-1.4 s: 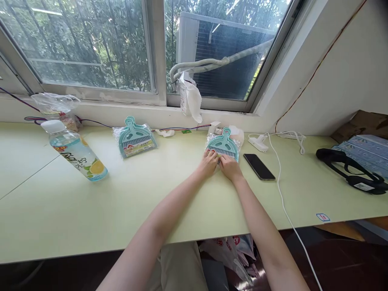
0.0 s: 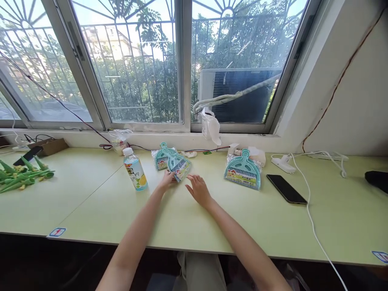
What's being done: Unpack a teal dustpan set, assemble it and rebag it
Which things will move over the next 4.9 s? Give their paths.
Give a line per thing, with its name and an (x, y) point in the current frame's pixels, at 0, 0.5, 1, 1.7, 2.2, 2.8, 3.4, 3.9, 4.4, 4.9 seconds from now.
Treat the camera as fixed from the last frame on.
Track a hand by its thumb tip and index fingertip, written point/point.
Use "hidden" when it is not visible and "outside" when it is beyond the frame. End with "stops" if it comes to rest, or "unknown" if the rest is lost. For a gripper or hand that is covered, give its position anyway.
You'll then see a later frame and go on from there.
teal dustpan: (179, 166) (190, 165) (193, 167) (194, 168) (197, 172) (192, 178) (191, 185) (193, 184) (209, 170) (207, 171)
small teal hand brush: (178, 164) (189, 163) (192, 165) (192, 166) (195, 170) (191, 176) (190, 184) (192, 182) (207, 168) (205, 169)
colorful paper label card: (182, 171) (194, 170) (196, 174) (198, 175) (202, 176) (198, 180) (199, 184) (202, 182) (214, 172) (213, 172)
clear plastic bag: (178, 166) (190, 165) (192, 168) (193, 170) (196, 173) (191, 178) (186, 185) (182, 186) (178, 180) (174, 175)
left hand: (178, 170)/(174, 169) (186, 173)/(184, 168) (187, 174)/(185, 167) (186, 177)/(184, 166) (187, 176)/(190, 173) (175, 169)/(177, 169) (180, 171)/(178, 173) (175, 169)/(175, 172) unknown
right hand: (187, 184)/(185, 177) (202, 179)/(201, 176) (203, 179)/(202, 174) (206, 173)/(204, 177) (205, 175)/(210, 174) (202, 177)/(204, 173) (201, 179)/(201, 173) (204, 177)/(205, 171) (219, 170)/(223, 165) (218, 170)/(222, 165)

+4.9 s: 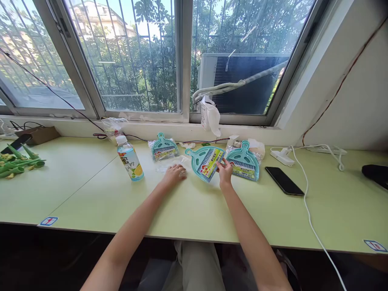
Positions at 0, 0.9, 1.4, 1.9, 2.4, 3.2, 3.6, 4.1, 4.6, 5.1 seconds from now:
teal dustpan: (206, 162) (199, 164) (191, 165) (181, 159) (193, 165) (183, 166) (180, 185) stops
small teal hand brush: (204, 161) (197, 163) (190, 164) (181, 160) (199, 163) (209, 170) (211, 190) stops
colorful paper label card: (211, 163) (205, 166) (202, 171) (207, 175) (206, 174) (203, 172) stops
clear plastic bag: (170, 164) (163, 151) stops
left hand: (185, 174)/(186, 171) (179, 160)/(184, 164) (178, 160)/(180, 159) (168, 156)/(170, 155) (191, 172)/(191, 163) (171, 154)/(174, 159) (178, 170)/(177, 173) (175, 170)/(175, 172) (171, 160)/(170, 164) (175, 165)/(173, 168)
right hand: (217, 161)/(221, 157) (210, 164)/(212, 160) (204, 167)/(204, 166) (214, 170)/(212, 165) (198, 167)/(199, 165) (212, 159)/(211, 163) (205, 176)/(211, 180) (208, 177)/(215, 180) (217, 165)/(217, 170) (211, 174)/(214, 176)

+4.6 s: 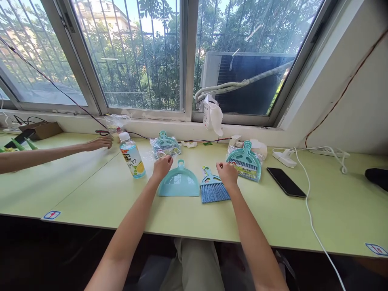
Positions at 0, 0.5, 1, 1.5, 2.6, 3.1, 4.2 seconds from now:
teal dustpan: (179, 183) (180, 182) (181, 181) (200, 192) (203, 195) (202, 191) hidden
small teal hand brush: (213, 187) (212, 188) (213, 188) (203, 189) (203, 193) (202, 189) hidden
colorful paper label card: (206, 170) (206, 170) (206, 170) (206, 170) (206, 170) (206, 170) (208, 177)
left hand: (172, 158)/(172, 162) (177, 163)/(174, 166) (176, 167)/(175, 169) (192, 175)/(188, 179) (193, 176)/(194, 178) (190, 168)/(191, 169) unknown
right hand: (218, 164)/(218, 169) (212, 173)/(215, 175) (211, 177)/(216, 177) (201, 177)/(205, 177) (198, 180)/(202, 180) (198, 178)/(203, 179) (209, 182)/(209, 176)

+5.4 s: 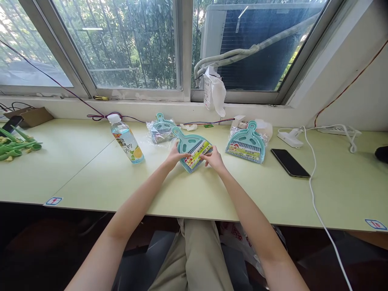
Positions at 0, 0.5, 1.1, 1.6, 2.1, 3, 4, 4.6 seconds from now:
right hand: (199, 156)/(206, 150) (211, 146)/(215, 143) (212, 145)/(209, 141) (210, 144)/(209, 143) (209, 146)/(212, 141) (200, 152)/(199, 151) stops

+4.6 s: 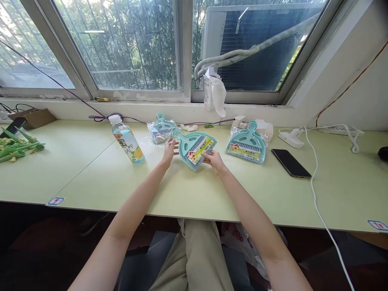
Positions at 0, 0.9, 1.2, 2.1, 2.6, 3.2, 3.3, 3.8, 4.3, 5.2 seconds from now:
teal dustpan: (196, 150) (199, 149) (197, 147) (200, 143) (197, 143) (200, 140) (202, 140) (200, 143) (196, 151) (193, 154)
small teal hand brush: (194, 146) (197, 145) (195, 143) (198, 140) (195, 140) (198, 137) (200, 137) (198, 140) (194, 147) (191, 149)
colorful paper label card: (201, 150) (204, 150) (202, 149) (204, 145) (201, 147) (205, 144) (206, 144) (204, 146) (200, 152) (198, 155)
clear plastic bag: (161, 133) (178, 125) (179, 124) (189, 123) (185, 124) (194, 133) (196, 133) (193, 134) (189, 144) (185, 147)
left hand: (177, 140)/(175, 138) (174, 149)/(179, 137) (173, 148)/(178, 134) (179, 148)/(185, 136) (172, 135)/(175, 132) (190, 148)/(192, 142) (191, 150)/(195, 145) (185, 142)/(183, 137) (189, 150)/(192, 149) (193, 156)/(198, 149)

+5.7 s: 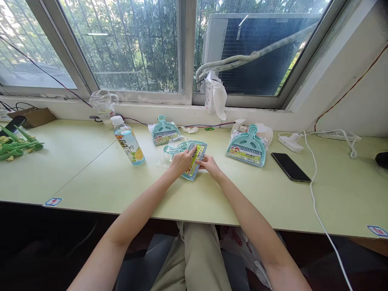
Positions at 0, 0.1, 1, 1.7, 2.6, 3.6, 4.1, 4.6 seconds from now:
teal dustpan: (190, 158) (190, 159) (189, 159) (189, 159) (195, 153) (206, 140) (203, 142) (203, 143)
small teal hand brush: (186, 153) (186, 153) (186, 153) (185, 154) (193, 149) (205, 136) (201, 139) (201, 140)
colorful paper label card: (195, 161) (195, 161) (195, 161) (195, 162) (200, 156) (209, 145) (207, 147) (206, 148)
clear plastic bag: (181, 153) (181, 154) (181, 155) (181, 155) (191, 147) (205, 139) (203, 141) (202, 142)
left hand: (191, 157)/(195, 147) (190, 157)/(195, 146) (188, 157)/(193, 147) (190, 158)/(194, 148) (190, 151)/(190, 141) (200, 152)/(206, 151) (199, 152)/(200, 150) (198, 154)/(196, 151)
right hand: (194, 161)/(195, 158) (194, 161)/(195, 158) (194, 162)/(195, 159) (194, 161)/(195, 159) (198, 156)/(199, 154) (209, 148)/(210, 147) (207, 149)/(208, 148) (208, 149)/(207, 149)

